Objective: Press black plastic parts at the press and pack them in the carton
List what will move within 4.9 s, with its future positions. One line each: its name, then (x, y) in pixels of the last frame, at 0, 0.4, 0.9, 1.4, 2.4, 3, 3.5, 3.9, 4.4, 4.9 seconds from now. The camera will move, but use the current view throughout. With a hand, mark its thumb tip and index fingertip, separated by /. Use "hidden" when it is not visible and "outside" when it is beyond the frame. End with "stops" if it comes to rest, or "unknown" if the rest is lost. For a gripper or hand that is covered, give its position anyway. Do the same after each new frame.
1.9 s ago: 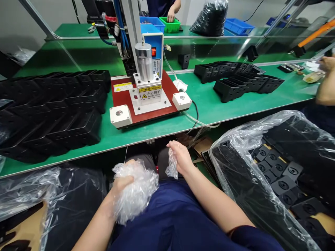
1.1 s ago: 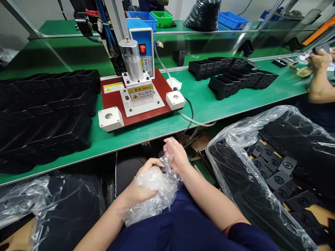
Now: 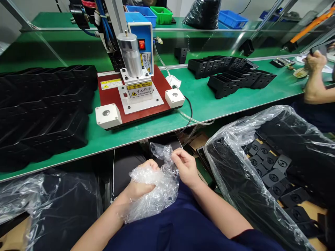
crumpled clear plastic wrap: (153, 189) (151, 188) (157, 185) (157, 183) (162, 182) (157, 183) (156, 188) (153, 181) (154, 186) (151, 182)
left hand: (156, 186)/(154, 172) (151, 179)/(151, 148) (157, 185)/(162, 167) (163, 172)/(164, 161) (164, 180)/(167, 151) (162, 167)/(160, 161) (162, 171)/(157, 168) (163, 169)/(156, 171) (162, 172)/(158, 168) (161, 169)/(158, 165)
right hand: (172, 156)/(171, 161) (190, 145)/(187, 150) (176, 149)/(176, 156) (179, 150)/(178, 153) (181, 145)/(180, 145) (176, 154)/(177, 159) (164, 176)/(169, 170) (160, 188)/(164, 181) (166, 171)/(173, 175) (164, 174)/(168, 173)

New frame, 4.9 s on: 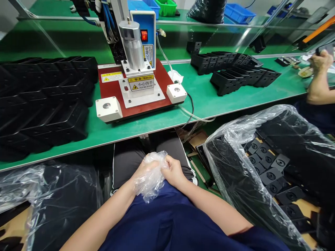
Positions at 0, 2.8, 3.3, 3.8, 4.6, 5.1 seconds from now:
crumpled clear plastic wrap: (151, 176) (156, 169) (152, 162) (159, 162) stops
right hand: (164, 169)/(167, 168) (161, 159)/(168, 160) (150, 174)/(156, 165) (162, 156)/(168, 158) (159, 164)/(165, 163) (164, 156)/(169, 157)

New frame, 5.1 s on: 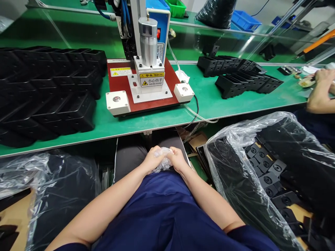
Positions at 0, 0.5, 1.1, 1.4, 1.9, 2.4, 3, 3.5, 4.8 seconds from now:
crumpled clear plastic wrap: (163, 159) (158, 157) (162, 158) (162, 159) (160, 156) (160, 157) (165, 157) (164, 156) (193, 131)
right hand: (167, 154)/(172, 155) (153, 171)/(160, 162) (165, 154)/(169, 154) (164, 156)/(168, 155) (163, 157)/(166, 157) (164, 160)/(167, 159) (171, 156)/(175, 155) (168, 160)/(171, 159) (201, 124)/(198, 128)

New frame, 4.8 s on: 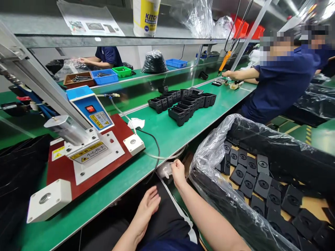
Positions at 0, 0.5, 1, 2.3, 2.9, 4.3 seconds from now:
flat black plastic cover: hidden hidden hidden hidden outside (58, 118)
right hand: (170, 159)/(170, 164) (164, 177)/(168, 182) (152, 188)/(150, 187) (123, 235)/(122, 242) unknown

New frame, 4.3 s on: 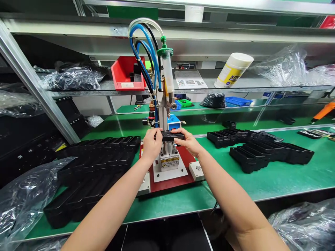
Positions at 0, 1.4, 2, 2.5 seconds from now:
right hand: (173, 140)/(172, 134) (211, 161)/(212, 164) (210, 165)/(209, 168) (212, 174)/(209, 176)

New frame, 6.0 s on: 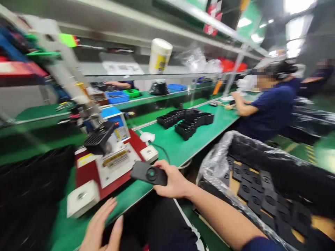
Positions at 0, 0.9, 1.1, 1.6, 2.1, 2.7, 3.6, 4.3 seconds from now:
flat black plastic cover: (150, 174) (141, 224) (140, 230) (140, 232) (138, 226) (138, 225) (133, 226) (96, 127)
left hand: (126, 208)/(122, 194) (148, 242)/(139, 214) (150, 247)/(143, 221) (146, 246)/(140, 220) (136, 244)/(134, 221) (135, 243)/(133, 221) (131, 246)/(128, 223) (85, 130)/(84, 123)
right hand: (155, 188)/(151, 169) (146, 222)/(144, 192) (142, 238)/(137, 212) (142, 241)/(141, 215) (144, 225)/(144, 207) (146, 223)/(145, 207) (144, 224)/(141, 204) (108, 123)/(107, 120)

